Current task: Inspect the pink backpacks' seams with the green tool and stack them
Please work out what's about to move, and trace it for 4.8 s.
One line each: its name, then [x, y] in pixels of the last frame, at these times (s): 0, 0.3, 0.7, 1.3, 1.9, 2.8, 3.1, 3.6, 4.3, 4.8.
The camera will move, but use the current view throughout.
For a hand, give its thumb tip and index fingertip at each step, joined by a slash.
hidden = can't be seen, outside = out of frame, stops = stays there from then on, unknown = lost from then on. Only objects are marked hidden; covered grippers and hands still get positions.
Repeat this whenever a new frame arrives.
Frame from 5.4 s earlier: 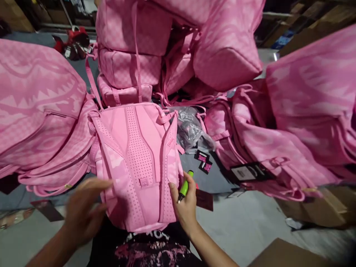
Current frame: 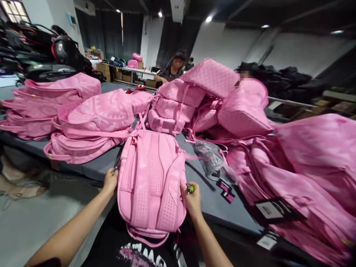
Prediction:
green pen-shaped tool: [190, 189] [175, 176] [197, 191] [181, 191] [204, 180] [203, 172] [203, 168] [194, 170] [191, 171] [189, 172]
pink backpack: [151, 182] [153, 175] [159, 175] [159, 168] [157, 164] [156, 162] [153, 160] [154, 158] stops
left hand: [122, 163]/[121, 160] [157, 210]/[161, 197] [170, 183]/[172, 179] [181, 153]/[172, 147] [179, 172]/[175, 164] [176, 167]/[174, 169] stops
right hand: [188, 182]/[191, 183] [169, 177]/[171, 171] [191, 189]/[191, 186] [178, 190]/[175, 185] [193, 175]/[195, 172] [207, 165]/[191, 163] [194, 163]/[185, 165] [182, 164]/[182, 166] [182, 165]/[182, 170] [181, 166]/[180, 171]

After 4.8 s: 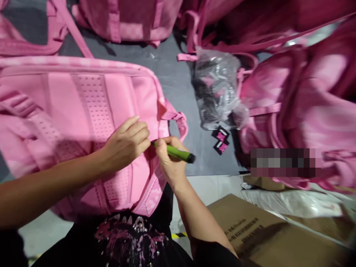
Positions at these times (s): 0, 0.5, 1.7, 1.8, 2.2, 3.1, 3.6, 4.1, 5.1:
green pen-shaped tool: [175, 151] [215, 104] [159, 242] [152, 242] [151, 226] [148, 175] [149, 176] [148, 176] [123, 177]
pink backpack: [89, 137] [100, 146] [128, 260] [130, 265] [133, 214] [129, 189] [125, 188] [123, 188] [134, 191]
clear plastic bag of cards: [218, 89] [218, 82] [205, 88] stops
left hand: [150, 141]/[144, 144] [149, 140]/[146, 142] [114, 223]/[117, 204] [106, 205]/[125, 187] [124, 156]/[146, 115] [134, 145]/[150, 112] [131, 141]/[144, 113] [130, 139]/[142, 115] [92, 141]/[120, 108]
right hand: [158, 140]/[158, 149] [209, 95]/[216, 87] [155, 222]/[138, 232] [140, 218]/[122, 230] [135, 209]/[130, 211] [137, 174]/[136, 169] [145, 175]/[134, 171] [145, 174]/[130, 172] [116, 180]/[105, 173]

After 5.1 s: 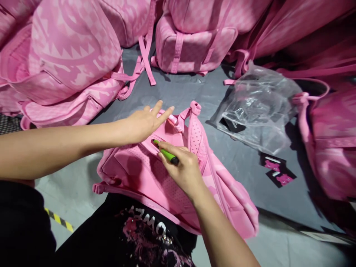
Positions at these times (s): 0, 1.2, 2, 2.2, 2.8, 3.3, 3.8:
green pen-shaped tool: [166, 153] [158, 147] [291, 185] [314, 170] [310, 165] [168, 145] [159, 137]
pink backpack: [167, 174] [165, 171] [148, 163] [149, 166] [154, 168] [162, 180] [157, 174]
small black and pink card: [273, 163] [273, 163] [273, 163] [277, 163] [273, 152] [159, 141] [156, 137]
left hand: [147, 127]/[172, 108] [147, 129]/[173, 109] [149, 125]/[170, 109] [148, 124]/[168, 111] [148, 125]/[169, 111] [142, 141]/[139, 114] [140, 144]/[140, 120]
right hand: [160, 153]/[155, 145] [154, 146]/[152, 139] [249, 155]/[244, 143] [305, 168]/[308, 158] [296, 162]/[292, 161] [173, 147]/[165, 146] [158, 139]/[154, 137]

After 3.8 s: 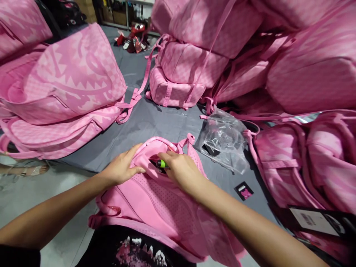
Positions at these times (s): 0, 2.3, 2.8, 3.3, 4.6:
green pen-shaped tool: [160, 163] [188, 162] [220, 187] [156, 190] [189, 186]
pink backpack: [67, 82] [50, 66] [99, 133] [150, 203] [140, 157]
left hand: [144, 169]/[143, 146] [88, 101]/[73, 82] unknown
right hand: [160, 165]/[156, 163] [180, 162]/[175, 157] [206, 180]/[198, 157] [166, 186]/[162, 177] [181, 186]/[184, 184]

